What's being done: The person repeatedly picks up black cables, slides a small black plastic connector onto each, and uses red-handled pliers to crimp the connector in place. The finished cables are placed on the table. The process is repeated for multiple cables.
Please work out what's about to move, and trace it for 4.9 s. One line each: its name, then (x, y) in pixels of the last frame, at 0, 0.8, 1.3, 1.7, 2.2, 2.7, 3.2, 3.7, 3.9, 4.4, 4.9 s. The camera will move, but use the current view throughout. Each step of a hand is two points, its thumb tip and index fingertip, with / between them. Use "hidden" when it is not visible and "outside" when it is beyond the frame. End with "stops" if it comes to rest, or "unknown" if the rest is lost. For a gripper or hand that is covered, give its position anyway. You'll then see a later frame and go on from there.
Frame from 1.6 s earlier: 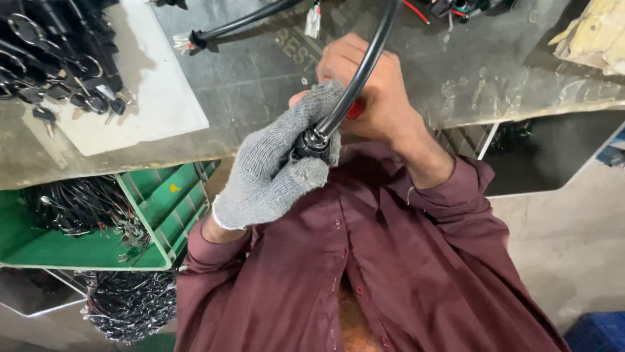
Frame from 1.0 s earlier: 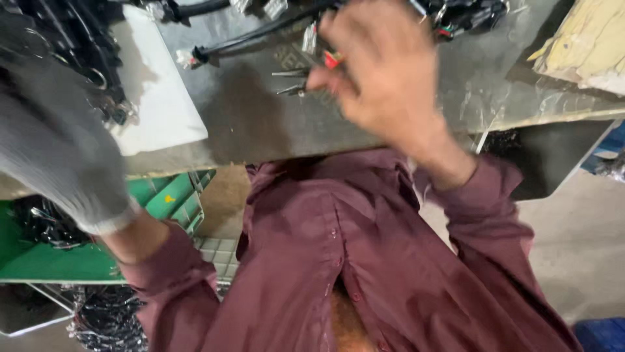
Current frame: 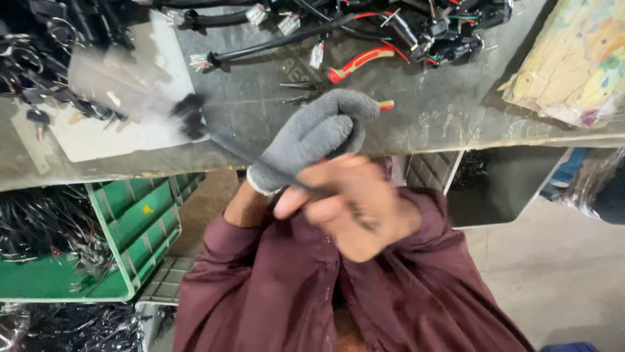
red and yellow handled pliers: (342, 77) (342, 77) (342, 77) (342, 77) (342, 77) (342, 77) (342, 77) (342, 77) (342, 77) (354, 86) (353, 123)
black cable with key switch: (278, 173) (270, 114) (426, 185) (289, 87) (262, 116) (260, 94) (257, 111) (262, 114) (286, 67) (318, 73) (348, 93)
left hand: (342, 102)/(351, 80) (301, 148)/(304, 133) (388, 199)/(387, 179) (301, 110)/(305, 91) (300, 125)/(288, 105) (330, 128)/(320, 95) (323, 151)/(331, 124) (316, 153)/(323, 140) (312, 132)/(317, 103) (296, 129)/(303, 113) (315, 143)/(298, 94)
right hand: (307, 183)/(300, 167) (325, 157)/(344, 138) (585, 183)/(569, 163) (319, 129)/(335, 87) (338, 138)/(339, 93) (333, 130)/(339, 99) (336, 126)/(323, 118) (322, 166)/(314, 156) (324, 122)/(331, 99) (342, 118)/(356, 82) (322, 120)/(344, 97)

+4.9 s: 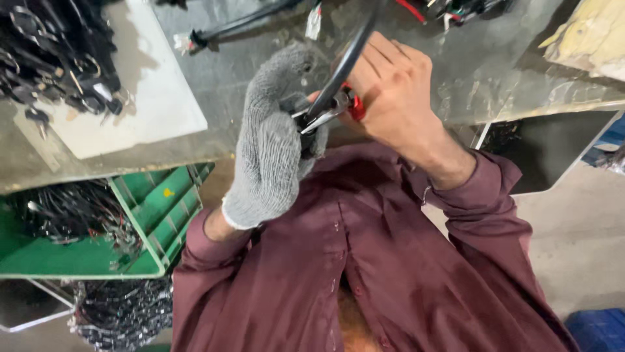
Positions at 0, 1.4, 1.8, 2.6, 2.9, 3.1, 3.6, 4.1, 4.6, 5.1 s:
red and yellow handled pliers: (352, 102) (345, 113) (343, 112) (355, 46) stops
black cable with key switch: (346, 65) (367, 86) (379, 88) hidden hidden hidden hidden hidden hidden hidden
black cable with key switch: hidden hidden hidden hidden outside (442, 16) (275, 118) (378, 146) (383, 108) (270, 102)
left hand: (311, 127)/(289, 70) (333, 166)/(324, 88) (326, 150)/(316, 83) (238, 90)/(186, 45) (375, 84)/(335, 2) (352, 89)/(338, 43) (218, 99)/(238, 54) (351, 179)/(351, 169) (344, 140)/(355, 120) (309, 97)/(305, 74)
right hand: (321, 97)/(343, 68) (308, 112)/(334, 96) (321, 115)/(337, 95) unknown

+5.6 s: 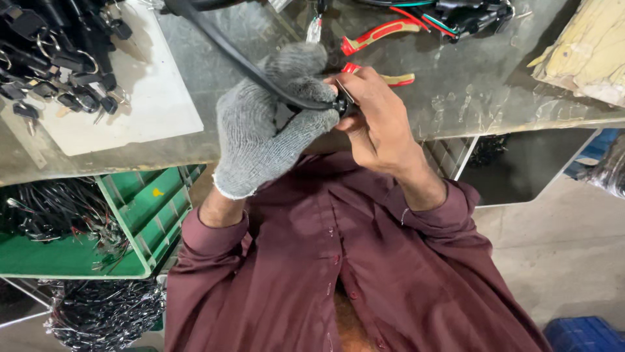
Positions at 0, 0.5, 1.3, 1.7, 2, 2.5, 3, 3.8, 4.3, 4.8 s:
red and yellow handled pliers: (353, 58) (353, 58) (353, 58) (361, 59) (354, 94) (352, 100) (348, 111) (371, 156) (371, 138) (355, 70)
black cable with key switch: (259, 76) (293, 79) (301, 32) (309, 33) (369, 80) (361, 70) (349, 67) (399, 130) (406, 113) hidden
left hand: (328, 110)/(318, 80) (341, 139)/(339, 89) (310, 110)/(315, 62) (297, 113)/(308, 94) (325, 132)/(318, 77) (316, 154)/(296, 82) (321, 128)/(291, 76) (341, 194)/(353, 126) (339, 181)/(347, 114) unknown
right hand: (345, 115)/(337, 81) (336, 123)/(322, 118) (312, 118)/(340, 53) (344, 89)/(369, 45) (340, 94)/(350, 82) (332, 103)/(347, 86) (345, 112)/(353, 92) (338, 151)/(346, 123) (336, 131)/(357, 111) (357, 8)/outside

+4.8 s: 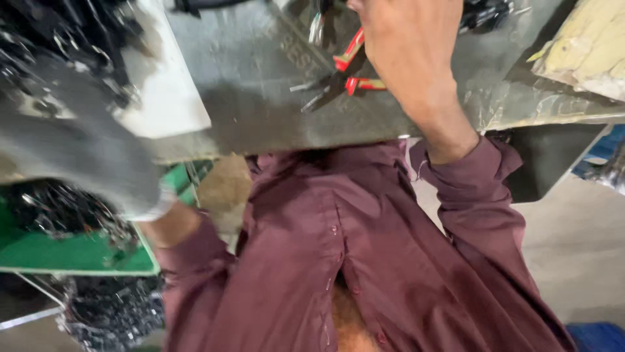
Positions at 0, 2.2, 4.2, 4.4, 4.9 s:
black cable with key switch: hidden hidden (302, 24) (253, 48) (226, 74)
right hand: (357, 6)/outside outside (325, 50)/outside (325, 91)/(334, 60) (339, 82)/(334, 48)

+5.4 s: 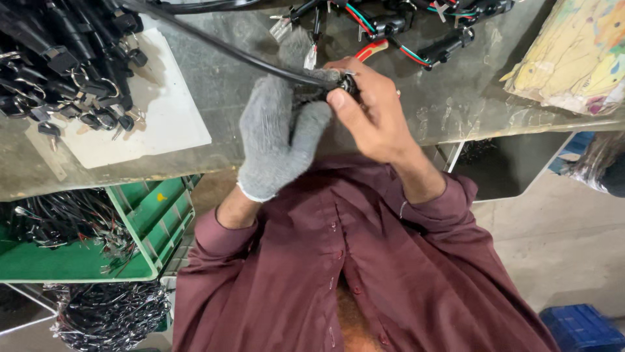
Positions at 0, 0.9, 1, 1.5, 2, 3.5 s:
red and yellow handled pliers: (364, 57) (364, 57) (364, 57) (351, 81) (350, 97) (341, 97)
black cable with key switch: (264, 66) (288, 52) (305, 42) (318, 46) (335, 69) (332, 50)
left hand: (327, 102)/(309, 70) (326, 112)/(333, 97) (321, 102)/(328, 69) (313, 120)/(317, 97) (287, 147)/(293, 125) (313, 123)/(294, 72)
right hand: (334, 96)/(330, 81) (333, 113)/(330, 84) (336, 107)/(348, 73) (330, 117)/(352, 73) (341, 96)/(337, 75) (320, 108)/(333, 86)

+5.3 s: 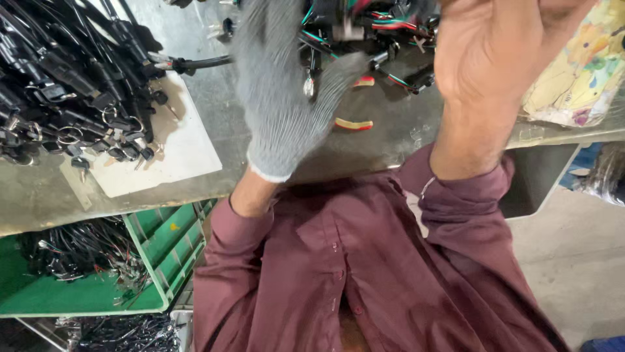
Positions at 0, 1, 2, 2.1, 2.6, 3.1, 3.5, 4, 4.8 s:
black cable with key switch: hidden (294, 124) (297, 97) (268, 91) (226, 155) (232, 132) (236, 126) (308, 87) (267, 103)
left hand: (358, 69)/(303, 2) (279, 128)/(271, 109) (297, 136)/(313, 133) (287, 126)/(296, 112) (306, 137)/(291, 124) (319, 124)/(295, 116) (308, 128)/(291, 109) (329, 139)/(325, 98) (320, 136)/(325, 127)

